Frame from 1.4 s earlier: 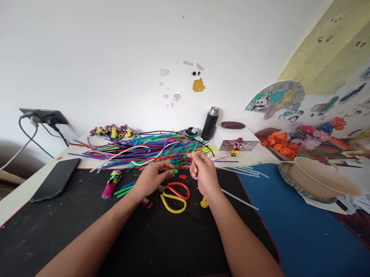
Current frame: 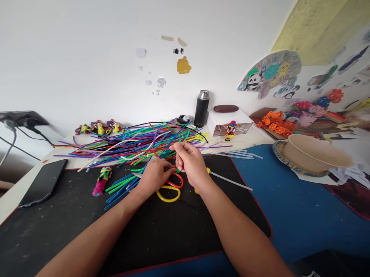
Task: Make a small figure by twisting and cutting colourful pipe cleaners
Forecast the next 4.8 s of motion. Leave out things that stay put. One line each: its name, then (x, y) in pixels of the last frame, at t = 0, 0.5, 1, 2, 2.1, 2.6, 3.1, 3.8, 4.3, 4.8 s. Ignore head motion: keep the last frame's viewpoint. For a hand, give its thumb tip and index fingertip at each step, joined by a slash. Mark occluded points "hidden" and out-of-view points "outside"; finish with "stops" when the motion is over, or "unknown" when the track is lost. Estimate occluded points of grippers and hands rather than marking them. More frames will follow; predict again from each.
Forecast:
small green pipe cleaner piece: (176, 170) (176, 170) (177, 170) (161, 154) (161, 154) (162, 155) (160, 155) (159, 157) stops
left hand: (175, 169)/(174, 174) (172, 166)/(173, 167) (175, 169)/(174, 172) (158, 155)/(157, 156) (158, 155)/(157, 157) (160, 159)/(160, 155) (159, 155)/(159, 155) (157, 155)/(158, 156) (160, 159)/(159, 160) (161, 160)/(160, 160)
right hand: (174, 142)/(171, 150) (177, 140)/(174, 149) (175, 141)/(171, 149) (163, 152)/(166, 157) (163, 153)/(166, 157) (164, 152)/(167, 157) (162, 153)/(166, 160) (160, 154)/(166, 162) stops

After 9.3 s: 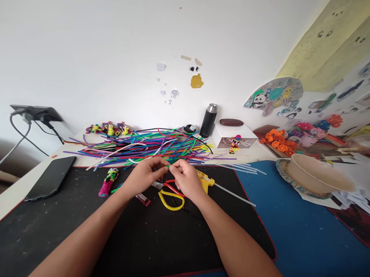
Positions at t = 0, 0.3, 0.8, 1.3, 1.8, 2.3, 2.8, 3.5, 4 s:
left hand: (170, 168)/(169, 169) (167, 168)/(171, 168) (169, 168)/(168, 169) (172, 168)/(165, 168) (174, 168)/(170, 168) (171, 166)/(170, 159) (166, 167)/(171, 167) (172, 163)/(167, 174) (171, 165)/(170, 166)

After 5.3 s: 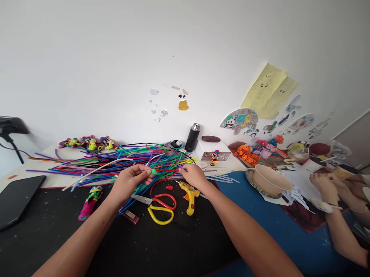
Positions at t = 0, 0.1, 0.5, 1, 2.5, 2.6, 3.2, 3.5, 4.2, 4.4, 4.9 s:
small green pipe cleaner piece: (153, 172) (154, 172) (153, 172) (154, 174) (152, 172) (152, 172) (145, 167) (155, 176) stops
long red pipe cleaner: hidden hidden (164, 179) (172, 166) (160, 171) (159, 176) (153, 204) (157, 215) (156, 229) (155, 228) (174, 217)
left hand: (154, 170)/(151, 173) (155, 171)/(152, 174) (155, 171)/(152, 175) (156, 173)/(152, 176) (154, 171)/(152, 173) (153, 171)/(150, 173) (145, 167)/(145, 169) (155, 175)/(155, 176) (156, 174)/(154, 176) (155, 173)/(153, 175) (159, 174)/(155, 175)
right hand: (180, 169)/(182, 175) (179, 169)/(182, 176) (172, 170)/(177, 177) (181, 157)/(182, 162) (159, 180)/(161, 189) (155, 183)/(157, 192) (145, 212)/(148, 218) (151, 183)/(154, 190) (150, 184)/(152, 190) (149, 182)/(150, 190) (156, 182)/(156, 189)

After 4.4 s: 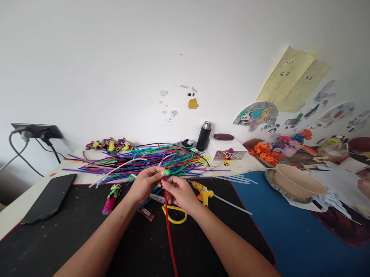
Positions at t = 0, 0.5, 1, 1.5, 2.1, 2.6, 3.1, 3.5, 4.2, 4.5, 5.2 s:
small green pipe cleaner piece: (167, 172) (170, 174) (171, 174) (172, 177) (167, 174) (168, 176) (169, 178) (169, 178) (170, 180) (170, 180) (172, 182)
long red pipe cleaner: (169, 227) (187, 218) (190, 220) (185, 219) (172, 219) (156, 222) (155, 226) (154, 227) (156, 229) stops
yellow hot glue gun: (204, 192) (204, 192) (204, 192) (204, 192) (204, 192) (201, 193) (201, 193) (203, 189) (201, 197) (201, 196) (187, 196)
left hand: (167, 172)/(165, 175) (171, 173)/(167, 175) (171, 174)/(169, 176) (171, 177)/(169, 178) (167, 175)/(166, 175) (167, 176)/(167, 175) (169, 179)/(168, 178) (169, 180)/(167, 180) (170, 180)/(168, 179) (170, 182)/(169, 180) (173, 185)/(171, 182)
right hand: (162, 181)/(163, 189) (169, 182)/(169, 188) (170, 181)/(170, 189) (168, 184)/(166, 192) (184, 194)/(184, 202) (195, 200)/(203, 199) (200, 200)/(204, 196) (202, 191)/(210, 194) (206, 195)/(207, 198) (210, 194)/(205, 200) (199, 191)/(193, 202)

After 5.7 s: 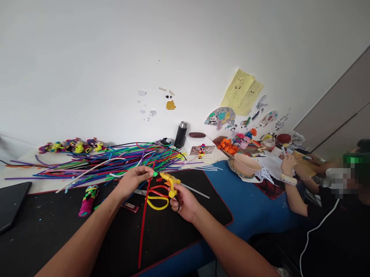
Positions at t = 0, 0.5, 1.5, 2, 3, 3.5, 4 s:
long red pipe cleaner: (143, 215) (145, 210) (147, 207) stops
yellow hot glue gun: (171, 182) (181, 161) (174, 162) (172, 165) stops
left hand: (156, 175)/(153, 175) (154, 171)/(151, 172) stops
right hand: (173, 184)/(170, 190) (179, 170)/(175, 172) (173, 162)/(165, 169) (168, 165)/(164, 176) (167, 167)/(165, 180) stops

